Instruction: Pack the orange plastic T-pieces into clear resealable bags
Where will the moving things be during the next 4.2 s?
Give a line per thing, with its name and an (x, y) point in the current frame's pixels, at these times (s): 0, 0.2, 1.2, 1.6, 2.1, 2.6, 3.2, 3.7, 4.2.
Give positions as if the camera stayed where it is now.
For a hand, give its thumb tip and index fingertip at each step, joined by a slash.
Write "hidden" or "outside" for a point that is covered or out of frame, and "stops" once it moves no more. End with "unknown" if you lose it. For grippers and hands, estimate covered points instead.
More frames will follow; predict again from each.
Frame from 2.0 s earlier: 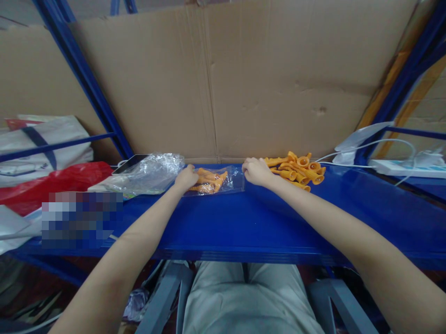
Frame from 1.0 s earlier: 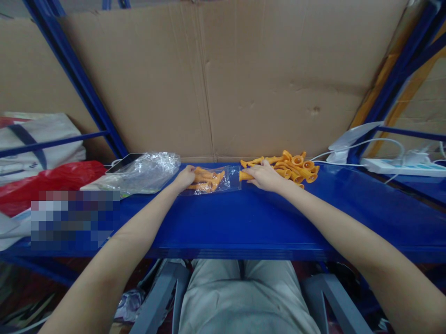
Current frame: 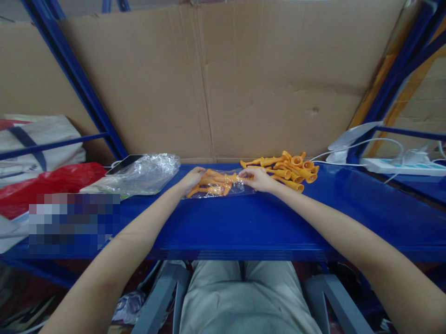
left hand: (208, 171)/(208, 170) (216, 168)/(210, 167) (217, 174)/(215, 178) (218, 173)/(215, 176) (202, 164)/(205, 169) (204, 165)/(206, 169) (205, 171)/(210, 170) (202, 175)/(209, 177) (199, 168)/(201, 171)
right hand: (240, 180)/(238, 177) (238, 179)/(233, 179) (237, 180)/(241, 176) (235, 177)/(239, 174) (234, 181)/(239, 174) (230, 185)/(233, 180) (240, 178)/(237, 181) (234, 183)/(236, 186) (242, 172)/(246, 178)

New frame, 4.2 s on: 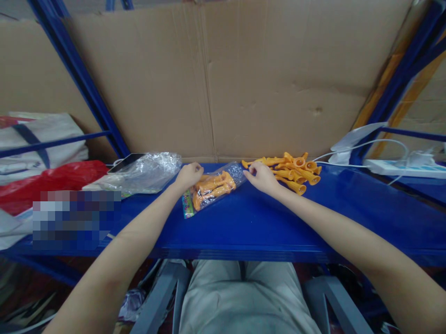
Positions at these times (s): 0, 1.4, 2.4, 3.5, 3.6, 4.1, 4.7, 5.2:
clear bag filled with orange pieces: (213, 187) (229, 197) (231, 199) (228, 201) (227, 201) (227, 199) stops
left hand: (201, 168)/(202, 170) (214, 171)/(213, 171) (216, 178)/(217, 175) (212, 181)/(210, 179) (212, 181)/(208, 180) (204, 179)/(209, 182) (204, 178)/(208, 181) (204, 181)/(208, 185)
right hand: (243, 172)/(248, 178) (247, 174)/(247, 175) (245, 176)/(243, 173) (250, 178)/(248, 178) stops

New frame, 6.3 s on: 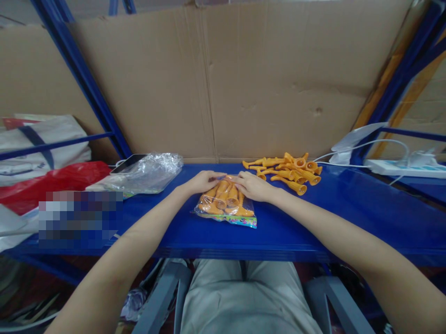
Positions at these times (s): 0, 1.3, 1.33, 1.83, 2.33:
left hand: (218, 181)/(227, 175) (239, 178)/(231, 178) (239, 179)/(232, 179) (245, 182)/(240, 178) (240, 176)/(242, 180)
right hand: (235, 184)/(229, 182) (244, 185)/(242, 184) (244, 186)/(242, 185) (246, 176)/(247, 179) (242, 173)/(241, 177)

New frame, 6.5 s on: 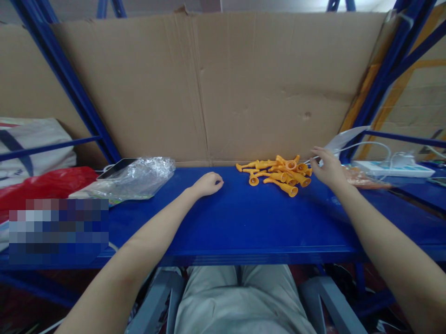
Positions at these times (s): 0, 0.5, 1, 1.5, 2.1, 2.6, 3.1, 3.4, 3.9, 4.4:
clear resealable bag with colorful header: (132, 179) (132, 179) (166, 173) (200, 167) (206, 175) (207, 176) (207, 178) (208, 178) (211, 177) (211, 177)
orange plastic T-piece: hidden hidden hidden hidden (255, 174) (255, 175) (248, 166) (241, 179) (249, 177) (241, 181)
left hand: (222, 182)/(223, 186) (180, 169)/(178, 164) unknown
right hand: (311, 158)/(307, 152) (253, 180)/(245, 175) (246, 189)/(244, 188) (248, 188)/(245, 188) (249, 181)/(252, 179) (253, 184)/(256, 176) (254, 169)/(253, 163) (249, 179)/(244, 174) (255, 176)/(251, 173) (247, 181)/(243, 177)

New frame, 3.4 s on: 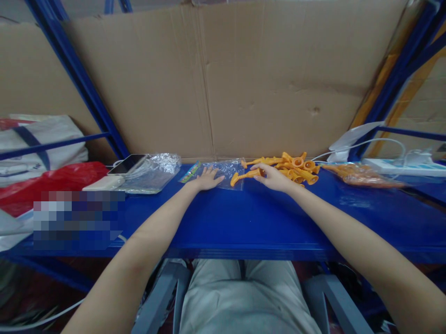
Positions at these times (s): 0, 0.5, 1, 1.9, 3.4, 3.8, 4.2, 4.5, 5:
clear resealable bag with colorful header: (213, 174) (216, 173) (216, 173) (218, 174) (221, 176) (223, 177) (225, 177) stops
orange plastic T-piece: (246, 175) (254, 174) (246, 177) (253, 172) (241, 182) (242, 180) (240, 182) stops
left hand: (224, 176)/(217, 168) (219, 175)/(210, 169) (218, 175)/(212, 170) (219, 177)/(213, 169) (219, 186)/(219, 176) (223, 189)/(225, 177) (215, 181)/(221, 173) (214, 184)/(221, 175) (214, 178)/(219, 169)
right hand: (254, 176)/(249, 170) (260, 173)/(256, 170) (252, 178)/(248, 173) (258, 174)/(254, 171) (247, 183)/(243, 180) (248, 180)/(244, 183) (243, 190)/(241, 192) (238, 195)/(238, 191) (240, 190)/(240, 192)

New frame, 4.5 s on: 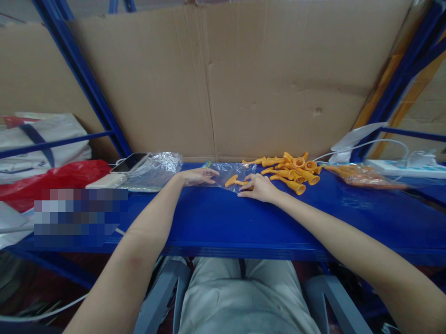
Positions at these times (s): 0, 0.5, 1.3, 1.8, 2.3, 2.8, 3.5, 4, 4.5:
orange plastic T-piece: (241, 183) (242, 184) (245, 185) (238, 180) (222, 178) (213, 178) (215, 181) stops
left hand: (215, 183)/(223, 174) (216, 177)/(220, 168) (212, 171)/(211, 166) unknown
right hand: (239, 194)/(239, 190) (241, 190)/(241, 191) (254, 191)/(253, 183) (246, 182)/(248, 182) (232, 179)/(231, 180) (226, 180)/(222, 178) (222, 183)/(217, 180) (265, 166)/(265, 169) unknown

